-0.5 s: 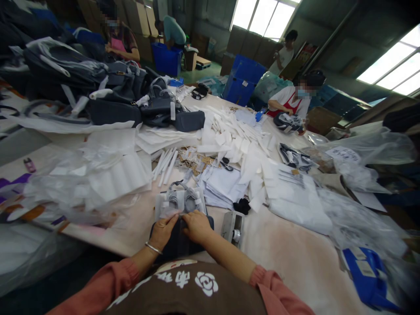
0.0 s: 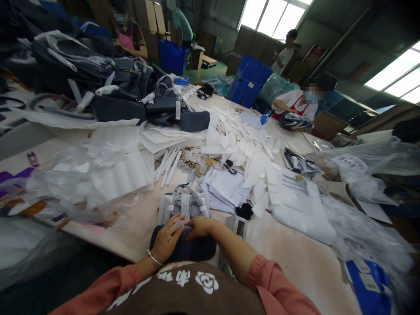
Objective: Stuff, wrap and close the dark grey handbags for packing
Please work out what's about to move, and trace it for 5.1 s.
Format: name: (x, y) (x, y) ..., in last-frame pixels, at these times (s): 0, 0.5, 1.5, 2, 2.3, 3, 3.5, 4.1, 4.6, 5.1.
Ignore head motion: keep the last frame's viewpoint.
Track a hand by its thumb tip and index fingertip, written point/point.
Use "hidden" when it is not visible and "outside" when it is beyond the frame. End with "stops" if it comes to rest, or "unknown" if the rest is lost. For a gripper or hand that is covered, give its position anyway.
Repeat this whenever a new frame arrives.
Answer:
dark grey handbag: (184, 229) (176, 230) (176, 230) (175, 231) (175, 229) (170, 229) (171, 230) (173, 230) (174, 230) (177, 229)
translucent wrapping strip: (184, 211) (181, 216) (180, 219) (177, 231) (178, 221) (177, 221) (177, 222) (178, 224) stops
left hand: (182, 228)/(187, 221) (176, 236)/(184, 231) (173, 242)/(181, 235) (168, 246)/(181, 238) (167, 246)/(181, 237) (164, 246)/(178, 236) (166, 244)/(178, 234) (169, 245)/(179, 237) (169, 246)/(179, 241) (175, 249)/(184, 244)
right hand: (187, 243)/(186, 233) (182, 233)/(181, 234) (181, 229)/(181, 230) (192, 240)/(188, 232) (188, 211)/(187, 209) (186, 200)/(187, 197) (185, 196)/(188, 196) (184, 245)/(183, 228) (183, 241)/(181, 226) (186, 238)/(184, 229)

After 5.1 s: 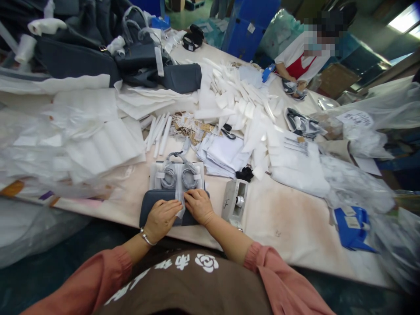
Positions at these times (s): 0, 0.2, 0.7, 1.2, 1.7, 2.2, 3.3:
dark grey handbag: (175, 195) (175, 195) (175, 195) (175, 196) (176, 195) (176, 195) (173, 186)
right hand: (186, 203)/(183, 195) (185, 204)/(183, 194) (186, 204)/(183, 191) (183, 209)/(181, 201) (185, 206)/(180, 201) (185, 206)/(180, 202) (184, 211)/(183, 201)

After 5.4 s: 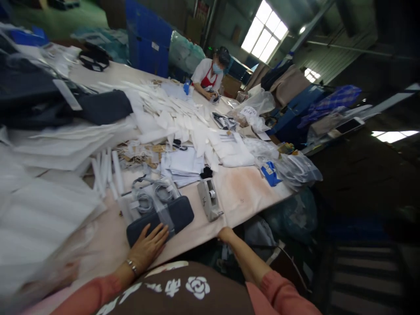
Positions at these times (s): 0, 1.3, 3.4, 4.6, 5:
dark grey handbag: (157, 214) (154, 212) (152, 200) (153, 228) (153, 232)
translucent wrapping strip: (163, 215) (161, 214) hidden (161, 224) (161, 225)
right hand: (210, 228)/(211, 233) (170, 230)/(171, 231) unknown

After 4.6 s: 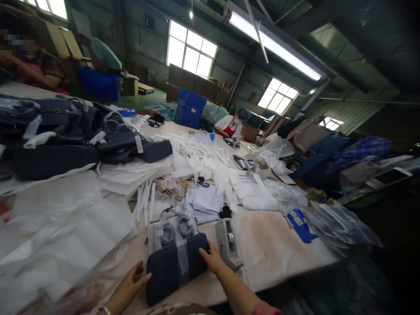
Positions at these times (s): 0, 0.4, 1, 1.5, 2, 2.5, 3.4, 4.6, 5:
dark grey handbag: (177, 260) (178, 263) (165, 258) (163, 267) (163, 266) (163, 261) (168, 254) (170, 244) (168, 239)
translucent wrapping strip: (182, 258) (184, 258) (167, 246) (167, 247) (166, 249) (165, 250) (176, 238) stops
left hand: (151, 269)/(145, 262) (162, 256)/(162, 255) (199, 303)/(202, 302) (157, 268)/(158, 268) (139, 265)/(137, 269) (145, 257)/(140, 265) (165, 234)/(165, 226) (175, 216)/(171, 221) (176, 217)/(173, 222)

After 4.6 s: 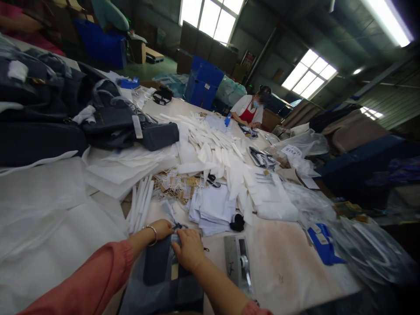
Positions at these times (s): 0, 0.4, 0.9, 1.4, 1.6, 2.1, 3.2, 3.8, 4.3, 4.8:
dark grey handbag: (167, 273) (166, 261) (170, 259) (170, 255) (170, 259) (163, 288) (163, 288) (167, 276) (170, 273) (168, 272)
translucent wrapping strip: (173, 267) (173, 262) (179, 259) (180, 256) (180, 258) (170, 280) (170, 280) (178, 261) stops
small brown hang tag with string: hidden hidden hidden hidden (171, 193) (156, 248) (164, 300) hidden hidden hidden
left hand: (175, 231)/(170, 236) (177, 230)/(173, 237) (185, 225)/(180, 232) (178, 191)/(178, 194) (167, 191)/(168, 196) (150, 229)/(146, 238) (162, 310)/outside (173, 228)/(169, 231) (181, 224)/(176, 230) (174, 236)/(175, 239)
right hand: (174, 245)/(177, 234) (173, 248)/(175, 236) (181, 249)/(183, 235) (184, 247)/(185, 233) (188, 238)/(186, 230) (166, 242)/(164, 230) (169, 295)/(171, 306) (187, 228)/(182, 233) (181, 236)/(178, 240) (181, 233)/(177, 233)

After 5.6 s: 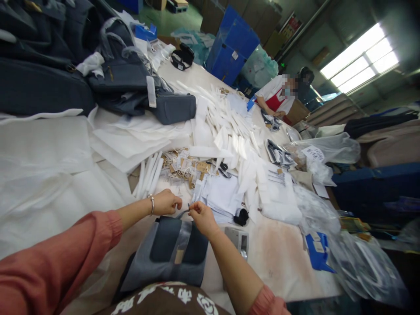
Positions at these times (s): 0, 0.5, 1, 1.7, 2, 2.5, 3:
small brown hang tag with string: (180, 209) (182, 205) (175, 212) (171, 212) (176, 207) (180, 211) (181, 214)
left hand: (174, 211)/(180, 211) (183, 210)/(177, 215) (179, 209)/(176, 212) (167, 213)/(168, 210) (176, 209)/(177, 210) (182, 208)/(181, 210) (169, 214)/(167, 215)
right hand: (191, 212)/(190, 209) (184, 204)/(184, 197) (179, 212)/(178, 215) (183, 210)/(178, 203) (177, 212)/(176, 202) (177, 214)/(177, 217) (182, 219)/(178, 219)

